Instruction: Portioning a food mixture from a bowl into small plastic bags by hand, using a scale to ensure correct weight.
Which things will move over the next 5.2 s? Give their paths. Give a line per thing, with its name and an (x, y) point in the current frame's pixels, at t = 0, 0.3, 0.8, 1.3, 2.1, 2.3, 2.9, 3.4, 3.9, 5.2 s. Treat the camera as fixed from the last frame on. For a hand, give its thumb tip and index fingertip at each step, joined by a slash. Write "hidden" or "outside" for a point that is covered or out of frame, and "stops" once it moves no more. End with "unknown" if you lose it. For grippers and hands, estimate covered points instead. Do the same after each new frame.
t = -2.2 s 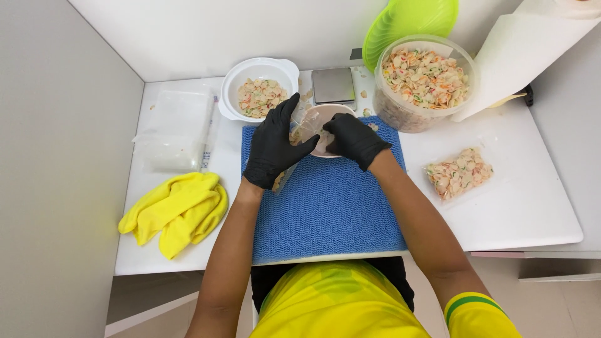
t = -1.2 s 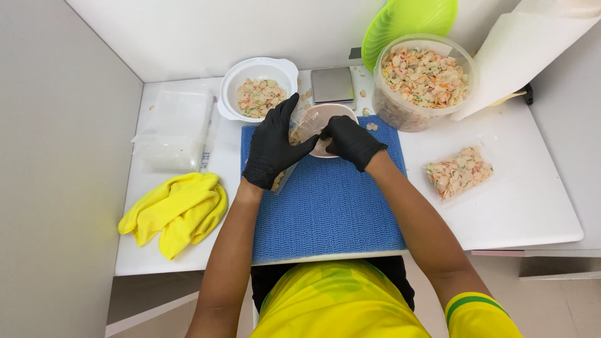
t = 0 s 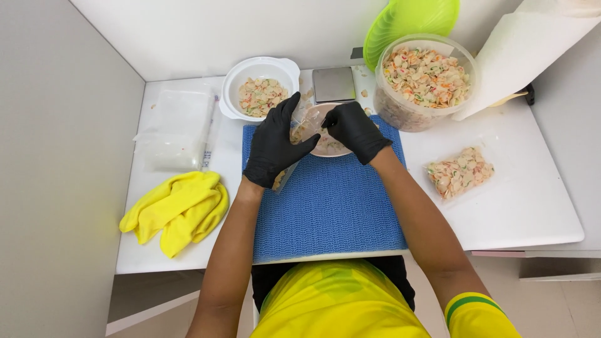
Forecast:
small pink bowl: (326, 131) (326, 131) (326, 131) (326, 131) (326, 131) (331, 131) (325, 113) (320, 18) (325, 28) (335, 67)
clear plastic bag of food mix: (295, 146) (296, 144) (296, 144) (296, 145) (293, 142) (277, 132) (275, 131) (304, 123) (316, 111) (286, 129)
left hand: (320, 138)/(298, 93) (319, 137)/(298, 93) (321, 140)/(299, 93) (320, 137)/(296, 92) (316, 133)/(290, 89) (294, 122)/(263, 82) (297, 118)/(258, 80) (324, 101)/(287, 64) (332, 89)/(310, 62) (307, 123)/(272, 84)
right hand: (329, 127)/(326, 125) (307, 145)/(314, 134) (319, 110)/(316, 104) (326, 147)/(322, 139) (334, 119)/(336, 98) (343, 114)/(341, 101) (347, 101)/(349, 90) (357, 31)/(367, 22) (364, 40)/(369, 43) (326, 87)/(333, 84)

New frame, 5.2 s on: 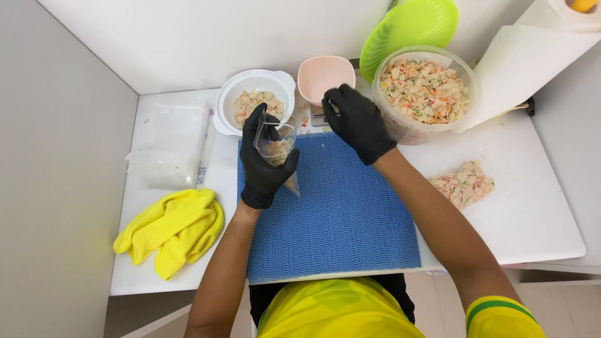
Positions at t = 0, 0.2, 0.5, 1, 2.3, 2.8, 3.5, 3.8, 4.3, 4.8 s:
clear plastic bag of food mix: (278, 153) (275, 155) (266, 168) (300, 152) (313, 158) (317, 166) (313, 172) (314, 176) (442, 183) (498, 217)
left hand: (300, 146)/(263, 107) (296, 154)/(255, 116) (284, 177)/(237, 139) (316, 140)/(266, 101) (294, 125)/(283, 122) (302, 134)/(294, 129) (311, 144)/(303, 132) (313, 145)/(306, 136) (293, 129)/(309, 123) (325, 147)/(333, 151)
right hand: (320, 104)/(327, 101) (316, 128)/(330, 131) (315, 159)/(323, 154) (322, 145)/(318, 135) (324, 122)/(335, 128) (321, 135)/(328, 131) (318, 143)/(321, 134) (317, 147)/(320, 138) (456, 126)/(468, 130) (525, 178)/(523, 182)

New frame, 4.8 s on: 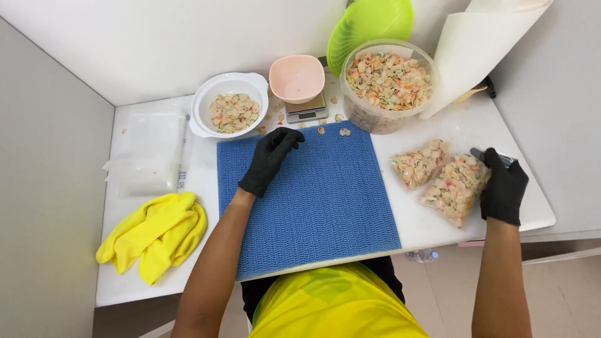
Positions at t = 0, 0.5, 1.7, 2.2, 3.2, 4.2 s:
clear plastic bag of food mix: (459, 185) (446, 170) (441, 172) stops
clear plastic bag of food mix: (421, 162) (409, 149) (409, 166) stops
left hand: (294, 136)/(304, 139) (376, 175)/(393, 162) (340, 146)/(335, 127) (280, 127)/(275, 128) (292, 128)/(289, 117) (306, 115)/(299, 119)
right hand: (487, 150)/(486, 154) (473, 132)/(476, 148) (445, 124)/(451, 114) (358, 88)/(368, 75) (348, 131)/(349, 120) (276, 205)/(296, 202)

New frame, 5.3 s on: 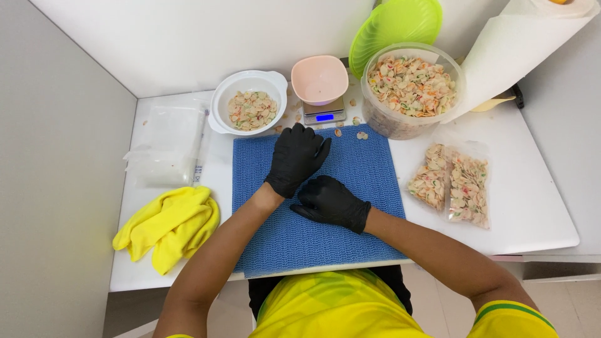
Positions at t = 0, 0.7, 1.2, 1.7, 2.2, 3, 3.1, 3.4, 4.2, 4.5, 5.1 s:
left hand: (327, 141)/(313, 149) (418, 101)/(418, 67) (421, 115)/(434, 80) (436, 64)/(432, 81) (417, 78)/(432, 67) (346, 49)/(351, 37) (337, 68)/(345, 58) (325, 90)/(334, 76) (416, 123)/(418, 78) (414, 115)/(425, 79) (416, 90)/(426, 78)
right hand: (290, 207)/(308, 208) (292, 211)/(309, 212) (298, 210)/(296, 202) (298, 211)/(297, 202) (293, 213)/(297, 207) (292, 214)/(307, 212) (291, 214)/(306, 212) (292, 213)/(306, 211) (292, 213)/(309, 212) (294, 211)/(312, 210) (294, 216)/(308, 214)

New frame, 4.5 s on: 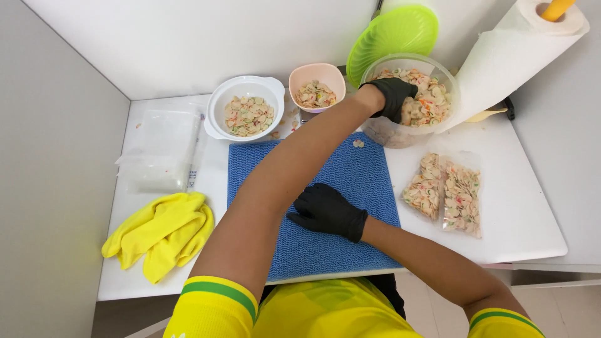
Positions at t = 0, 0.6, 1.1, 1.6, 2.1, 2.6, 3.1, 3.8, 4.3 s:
left hand: (406, 122)/(416, 87) (408, 98)/(417, 87) (387, 64)/(394, 56) (317, 96)/(333, 78) (312, 54)/(321, 58) (308, 62)/(313, 61) (263, 101)/(268, 91) (244, 114)/(249, 108) (285, 70)/(290, 67)

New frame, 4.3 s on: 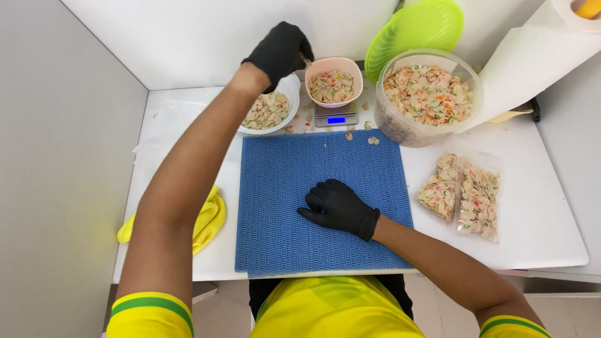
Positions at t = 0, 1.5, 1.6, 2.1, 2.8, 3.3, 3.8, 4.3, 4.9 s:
left hand: (303, 63)/(309, 60) (262, 108)/(263, 99) (259, 100)/(262, 95) (297, 70)/(298, 65) (338, 69)/(343, 60) (320, 55)/(320, 44) (310, 63)/(309, 51) (318, 77)/(321, 69) (326, 77)/(338, 74)

